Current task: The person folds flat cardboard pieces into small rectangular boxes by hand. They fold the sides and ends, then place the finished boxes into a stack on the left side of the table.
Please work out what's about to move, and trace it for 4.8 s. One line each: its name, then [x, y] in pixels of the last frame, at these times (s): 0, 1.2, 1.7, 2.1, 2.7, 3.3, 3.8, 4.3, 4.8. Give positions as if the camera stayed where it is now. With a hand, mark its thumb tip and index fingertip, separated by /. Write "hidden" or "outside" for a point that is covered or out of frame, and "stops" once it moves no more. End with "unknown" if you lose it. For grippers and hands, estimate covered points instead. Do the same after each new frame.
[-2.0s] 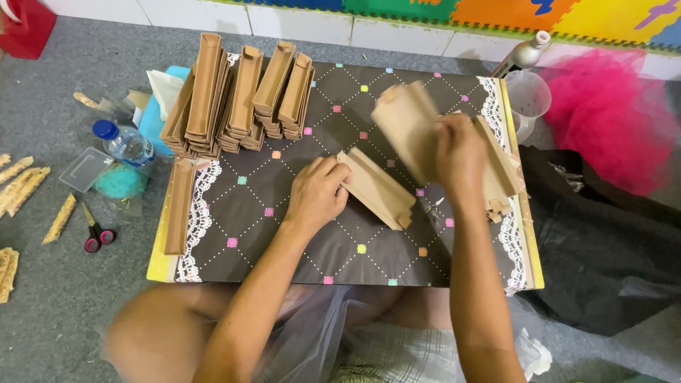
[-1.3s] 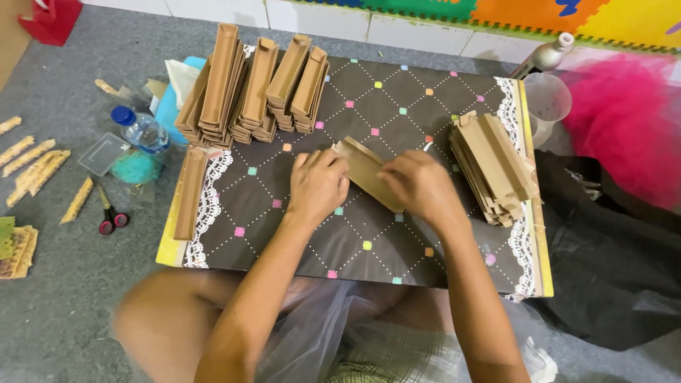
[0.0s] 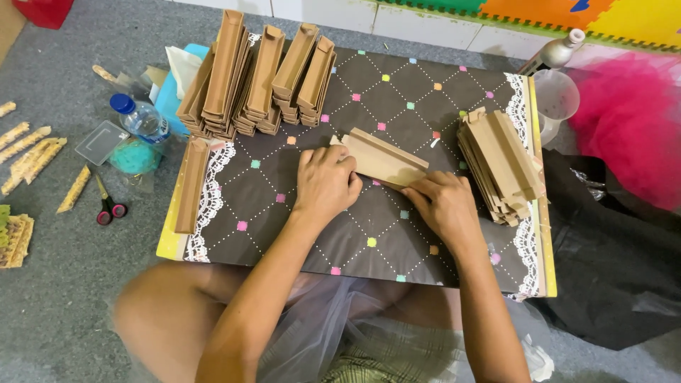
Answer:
left hand: [351, 175]/[349, 171] [353, 175]/[351, 179] [356, 166]/[356, 170] [369, 175]/[370, 175] [371, 178]/[369, 176] [365, 173]/[367, 170] [361, 169]/[365, 164] [360, 172]/[360, 162] [352, 174]/[356, 174]
right hand: [405, 191]/[412, 192] [410, 181]/[417, 184] [412, 177]/[417, 177] [393, 182]/[396, 179] [393, 182]/[394, 177] [394, 176]/[401, 174] [393, 174]/[398, 170] [392, 173]/[397, 166] [397, 170]/[407, 147]

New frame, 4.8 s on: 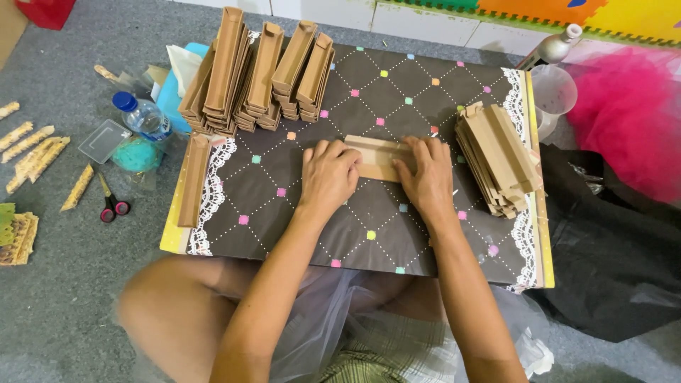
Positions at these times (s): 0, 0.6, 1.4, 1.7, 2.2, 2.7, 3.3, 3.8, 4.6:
brown cardboard piece (box blank): [379, 159] [376, 160] [379, 168] [377, 168] [376, 170] [380, 174] [373, 173] [376, 172] [380, 174]
left hand: [351, 167]/[355, 166] [350, 168]/[355, 159] [354, 157]/[360, 157] [360, 158]/[360, 159] [353, 162]/[361, 156] [357, 173]/[368, 150] [357, 173]/[365, 163] [362, 177]/[366, 160] [365, 177]/[372, 170]
right hand: [396, 163]/[405, 139] [372, 182]/[385, 167] [396, 157]/[396, 160] [398, 158]/[392, 163] [398, 163]/[388, 161] [398, 162]/[400, 162] [377, 173]/[382, 169] [385, 171]/[387, 164] [388, 172]/[392, 169]

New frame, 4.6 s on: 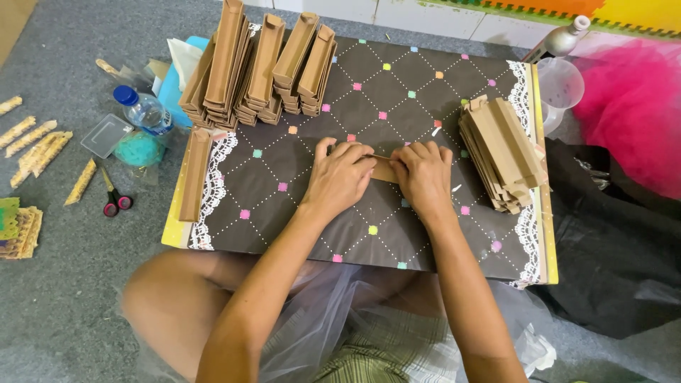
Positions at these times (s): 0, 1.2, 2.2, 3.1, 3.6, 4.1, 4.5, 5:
brown cardboard piece (box blank): [383, 168] [377, 158] [376, 159] [376, 175] [378, 180] [379, 185] [377, 192] [376, 193]
left hand: [368, 171]/[375, 164] [364, 162]/[368, 159] [367, 187]/[370, 171] [380, 169]/[374, 135] [376, 164]/[376, 137] [377, 167]/[367, 133] [371, 172]/[374, 144] [372, 171]/[377, 143]
right hand: [391, 166]/[395, 163] [385, 164]/[386, 163] [380, 168]/[378, 160] [383, 163]/[387, 138] [384, 155]/[382, 139] [385, 157]/[383, 138] [383, 147]/[382, 147] [382, 151]/[382, 147]

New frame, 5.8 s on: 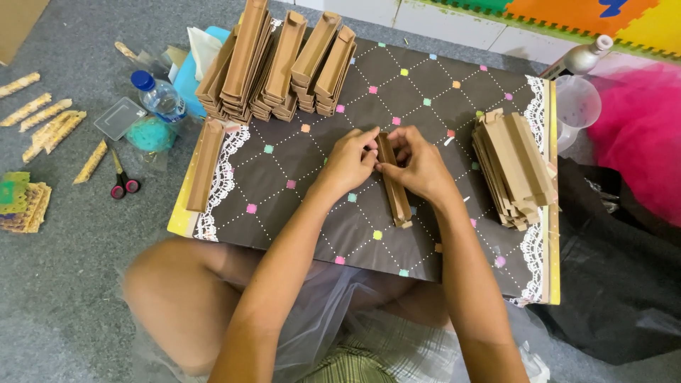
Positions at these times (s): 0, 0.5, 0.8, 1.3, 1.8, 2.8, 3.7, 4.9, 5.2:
brown cardboard piece (box blank): [393, 181] [387, 147] [389, 145] [387, 166] [386, 178] [384, 193] [398, 188] [392, 147] [390, 151]
left hand: [373, 152]/[380, 129] [377, 160]/[385, 127] [378, 170]/[389, 133] [385, 161]/[391, 149] [384, 166]/[386, 139] [383, 175]/[387, 148] [377, 160]/[386, 146] [372, 158]/[372, 154] [379, 160]/[380, 156]
right hand: [382, 170]/[390, 140] [393, 158]/[394, 148] [410, 138]/[419, 126] [402, 148]/[416, 127] [392, 158]/[397, 142] [399, 155]/[394, 151] [390, 153]/[393, 142] [404, 159]/[406, 153] [394, 162]/[394, 157]

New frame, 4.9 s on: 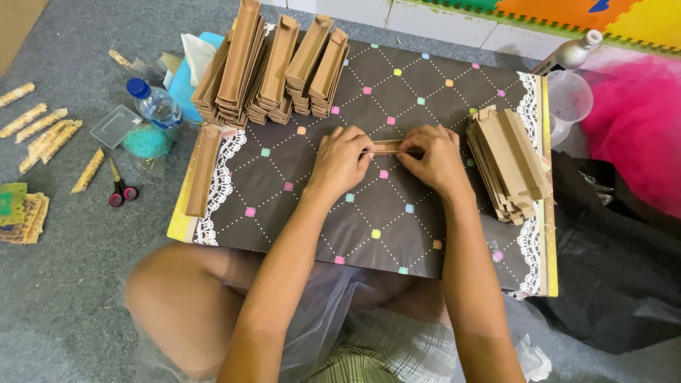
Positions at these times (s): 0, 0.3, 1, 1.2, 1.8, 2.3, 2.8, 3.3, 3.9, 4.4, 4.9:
brown cardboard piece (box blank): [387, 147] [385, 150] [365, 150] [373, 129] [393, 128] [384, 150] [387, 150] [365, 149] [386, 127] [397, 136] [387, 154]
left hand: [367, 158]/[368, 154] [375, 160]/[375, 156] [382, 165]/[385, 159] [380, 160]/[384, 156] [383, 167]/[378, 157] [376, 165]/[374, 156] [373, 162]/[373, 157] [381, 164]/[380, 157] [380, 166]/[378, 155] [374, 165]/[370, 161] [377, 165]/[377, 160]
right hand: [399, 158]/[401, 152] [390, 161]/[390, 157] [395, 173]/[397, 165] [387, 172]/[393, 166] [386, 174]/[385, 155] [385, 160]/[386, 154] [395, 162]/[397, 156] [391, 169]/[396, 164] [386, 173]/[386, 164] [387, 160]/[387, 153] [392, 167]/[393, 159]

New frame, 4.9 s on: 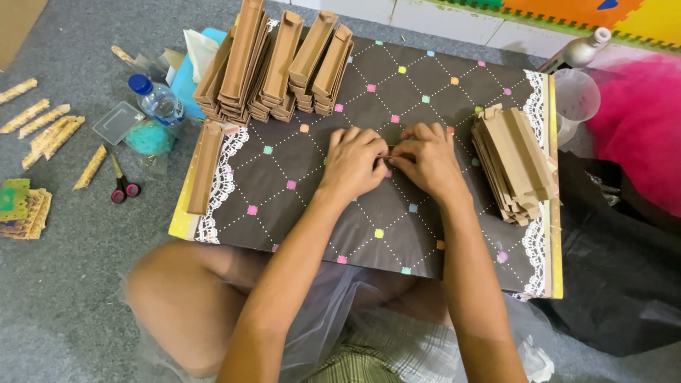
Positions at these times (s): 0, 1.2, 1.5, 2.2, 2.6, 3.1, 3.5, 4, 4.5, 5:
brown cardboard piece (box blank): [389, 152] [389, 127] [394, 124] [384, 151] [385, 146] [388, 150] [372, 149] [387, 151] [382, 153] [396, 157]
left hand: [380, 163]/[380, 159] [379, 167]/[388, 153] [386, 170]/[382, 155] [379, 164]/[374, 156] [364, 157]/[358, 152] [368, 156]/[368, 155] [380, 162]/[381, 158] [381, 158]/[378, 157] [373, 157]/[375, 156] [372, 161]/[372, 157]

